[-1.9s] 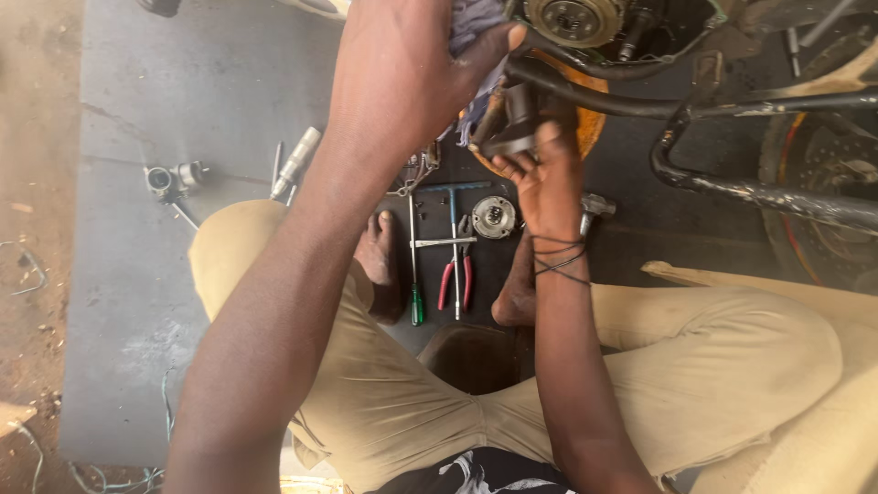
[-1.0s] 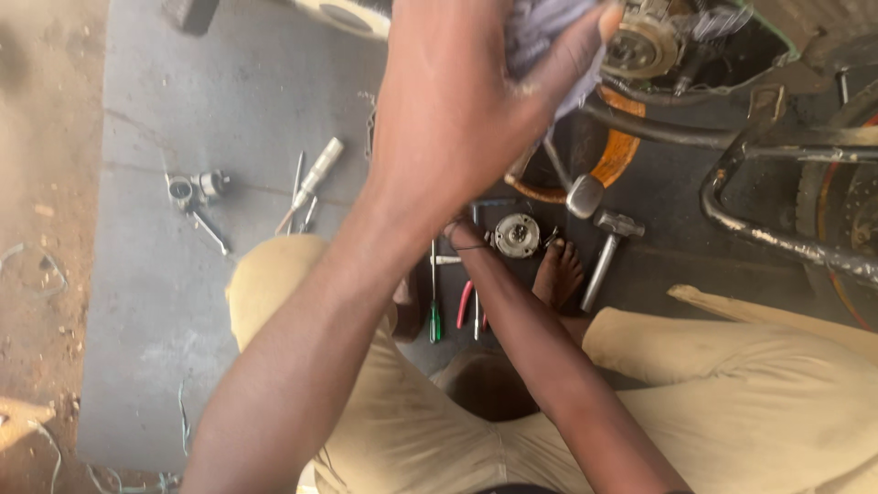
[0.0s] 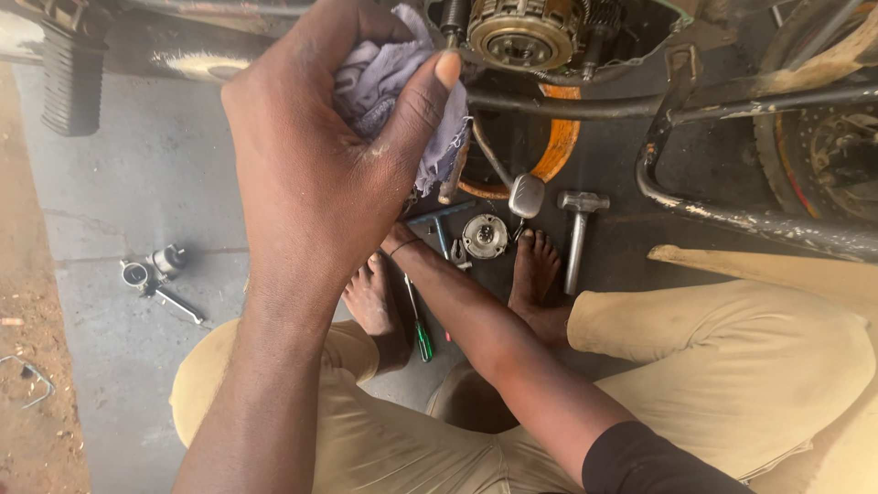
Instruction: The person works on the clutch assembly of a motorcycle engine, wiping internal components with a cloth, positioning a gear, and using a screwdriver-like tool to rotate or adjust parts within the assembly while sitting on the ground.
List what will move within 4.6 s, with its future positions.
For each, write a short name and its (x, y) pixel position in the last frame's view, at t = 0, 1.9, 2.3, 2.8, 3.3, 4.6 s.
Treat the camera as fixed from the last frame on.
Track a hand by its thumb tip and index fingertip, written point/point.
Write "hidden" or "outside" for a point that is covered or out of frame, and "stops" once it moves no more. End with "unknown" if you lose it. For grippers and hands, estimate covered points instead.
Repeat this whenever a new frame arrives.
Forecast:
purple cloth rag: (395, 96) (450, 149) (362, 129) (285, 93) (433, 95) (458, 119)
left hand: (447, 64)/(397, 52) (414, 103)/(396, 105) (357, 113)/(342, 94) (298, 81)/(256, 88) (448, 74)/(422, 62) (487, 108)/(468, 83)
right hand: (329, 218)/(338, 183) (350, 201)/(360, 176) (344, 226)/(341, 188) (435, 159)/(428, 143) (571, 37)/(550, 27) (582, 39)/(578, 36)

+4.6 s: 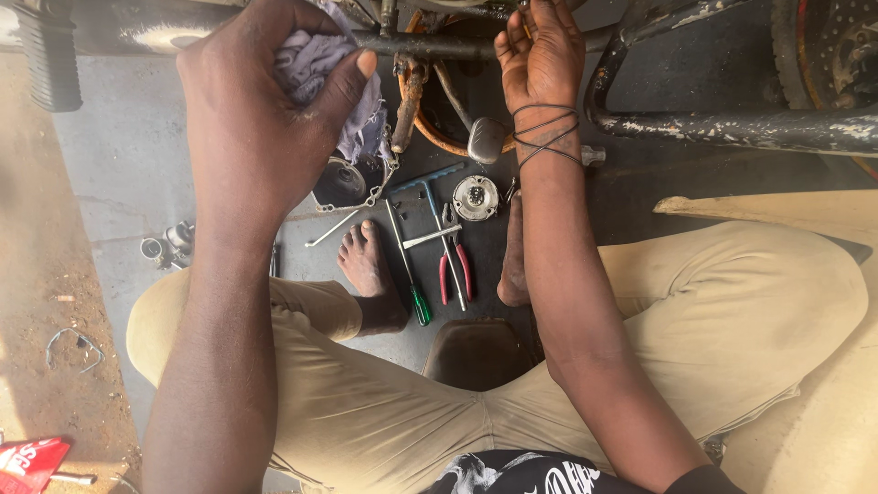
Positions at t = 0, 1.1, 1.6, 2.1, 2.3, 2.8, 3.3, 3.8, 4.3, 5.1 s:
purple cloth rag: (329, 80) hidden (317, 115) (340, 91) (360, 91) (365, 89) (357, 91) (360, 90) (409, 90) (341, 116)
right hand: outside outside outside/(533, 4) (538, 15)/(530, 17) (533, 17)/(528, 12) (532, 20)/(530, 14) (537, 19)/(528, 18) (547, 11)/(533, 16) (373, 128)/(370, 110) (353, 126)/(355, 91)

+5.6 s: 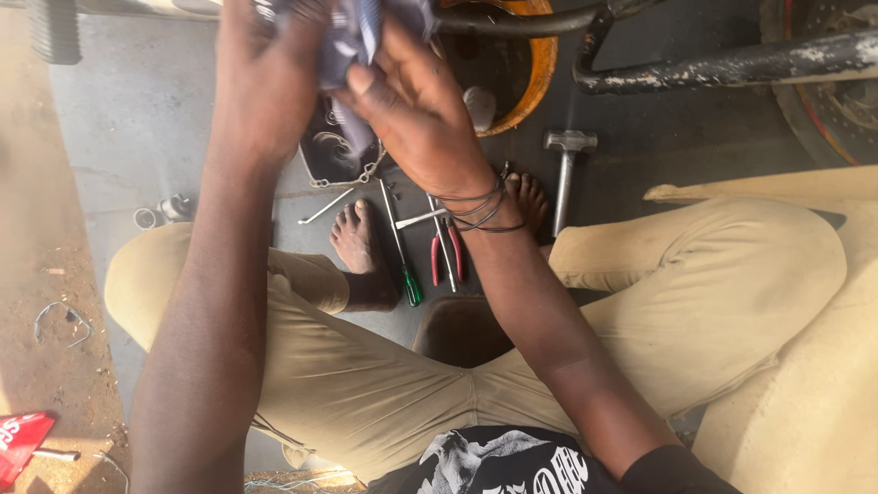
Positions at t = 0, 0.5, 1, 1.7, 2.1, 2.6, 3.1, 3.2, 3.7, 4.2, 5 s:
purple cloth rag: (354, 44) (362, 43) (407, 46) (413, 78) (393, 42) (428, 99) (435, 111) (440, 114) (450, 108) (444, 96) (443, 77)
left hand: outside (340, 4)/outside (376, 36)/outside (375, 74)/(381, 16) (357, 77)/(356, 1) (383, 124)/(383, 30) (387, 119)/(385, 34) (400, 136)/(401, 34) (403, 118)/(400, 38) (392, 98)/(386, 22) (393, 95)/(371, 21)
right hand: (374, 65)/(357, 8) (359, 66)/outside (409, 57)/(417, 38) (391, 220)/(391, 200) (397, 261)/(420, 255) (409, 150)/(393, 124) (438, 119)/(430, 97) (434, 125)/(435, 94) (440, 112)/(435, 83) (435, 142)/(451, 101) (442, 117)/(451, 83)

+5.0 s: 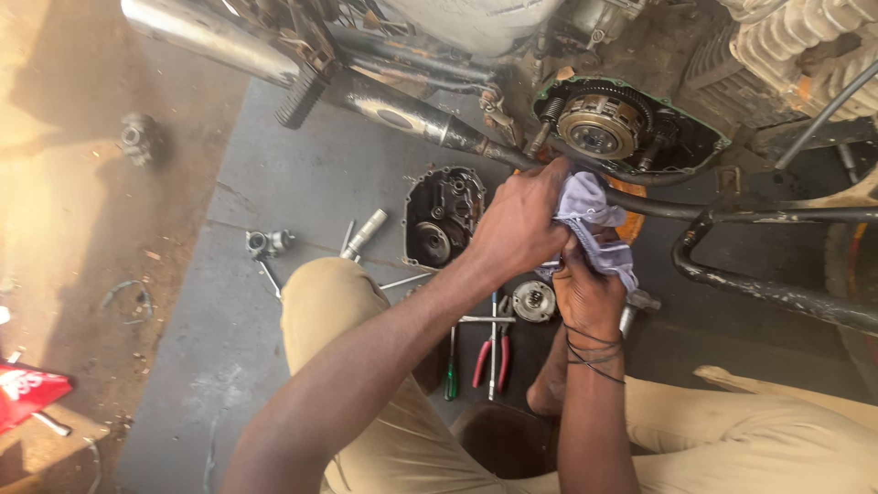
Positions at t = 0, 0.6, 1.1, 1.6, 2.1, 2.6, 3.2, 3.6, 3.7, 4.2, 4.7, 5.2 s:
purple cloth rag: (594, 222) (597, 229) (595, 228) (576, 249) (451, 361) (458, 337) stops
blue T-handle socket wrench: (494, 318) (494, 318) (494, 318) (494, 318) (494, 318) (494, 318) (491, 315) (492, 309) (493, 308) (498, 307) (501, 302) (486, 316)
left hand: (558, 226)/(564, 175) (574, 230)/(586, 169) (568, 218)/(582, 166) (553, 249)/(577, 200) (549, 251)/(543, 218) (547, 262)/(546, 233) (547, 272)/(545, 240) (549, 278)/(549, 237) (550, 278)/(550, 236) (553, 280)/(556, 232) (549, 270)/(560, 210) (549, 271)/(563, 210)
right hand: (571, 246)/(588, 223) (582, 246)/(603, 211) (590, 235)/(614, 208) (558, 250)/(577, 214) (455, 337)/(452, 323) (496, 333)/(504, 336) (488, 338)/(481, 331) (494, 340)/(502, 321) (494, 339)/(503, 320) (493, 314)/(498, 312) (499, 312)/(501, 311) (474, 309)/(473, 313)

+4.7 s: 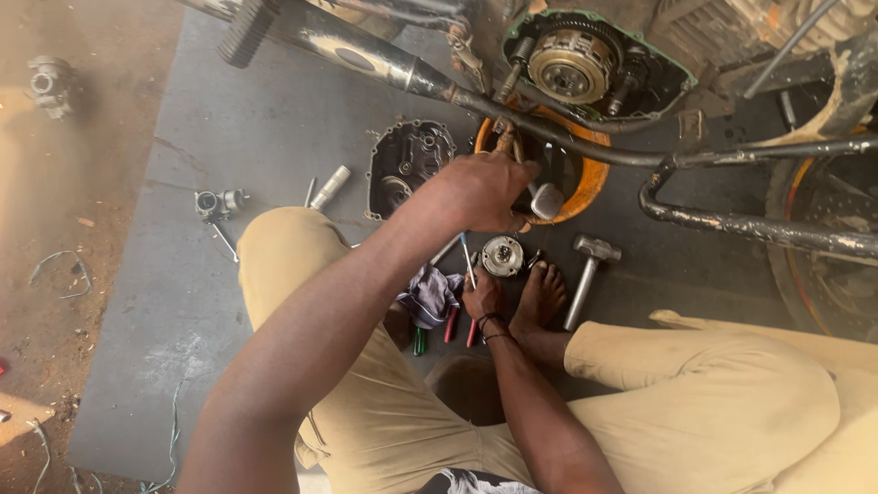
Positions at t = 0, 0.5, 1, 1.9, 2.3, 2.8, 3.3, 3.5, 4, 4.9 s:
blue T-handle socket wrench: (471, 268) (458, 281) (470, 295) (592, 228) (531, 210) (618, 252) (604, 215) (563, 197) (543, 200) (534, 197)
left hand: (520, 231)/(532, 169) (521, 232)/(535, 169) (533, 196)/(537, 137) (575, 231)/(560, 172) (565, 318)/(584, 251) (567, 213)/(561, 142) (556, 206)/(556, 165) (530, 208)/(535, 167) (537, 222)/(519, 185) (543, 225)/(525, 169)
right hand: (468, 279)/(471, 278) (444, 276)/(443, 280) (436, 284)/(434, 293) (478, 274)/(474, 271) (472, 285)/(487, 251) (486, 332)/(482, 254) (503, 300)/(524, 241) (486, 281)/(523, 230) (477, 277)/(502, 231) (480, 278)/(504, 229)

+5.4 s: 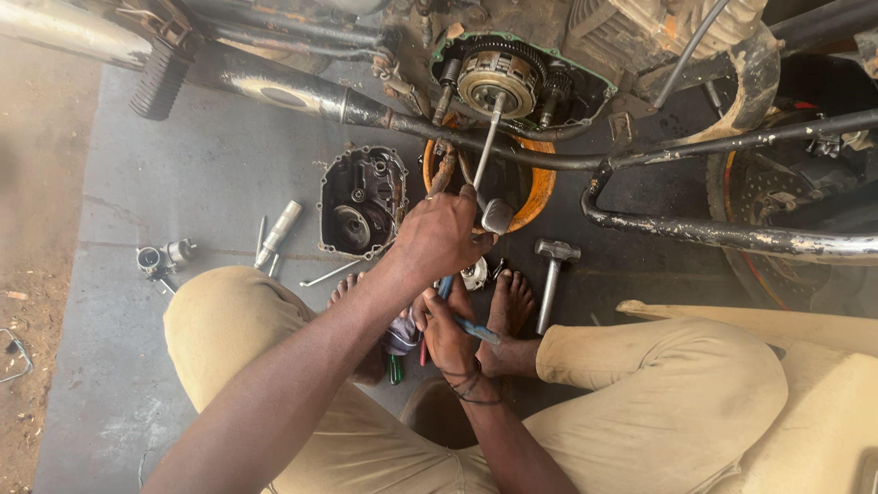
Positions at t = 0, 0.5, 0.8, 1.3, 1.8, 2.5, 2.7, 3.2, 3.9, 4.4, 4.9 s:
left hand: (487, 241)/(462, 194) (485, 242)/(462, 191) (505, 270)/(469, 201) (481, 340)/(489, 254) (471, 336)/(500, 253) (465, 317)/(476, 239) (480, 303)/(465, 226) (467, 297)/(466, 228) (372, 250)/(329, 247) (468, 214)/(457, 189) (481, 204)/(471, 201)
right hand: (426, 291)/(424, 263) (427, 288)/(419, 284) (426, 290)/(422, 284) (421, 301)/(421, 286) (419, 312)/(427, 287) (440, 304)/(470, 274) (432, 309)/(466, 265) (460, 270)/(440, 255) (454, 259)/(439, 256) (462, 268)/(444, 259) (459, 266)/(439, 246)

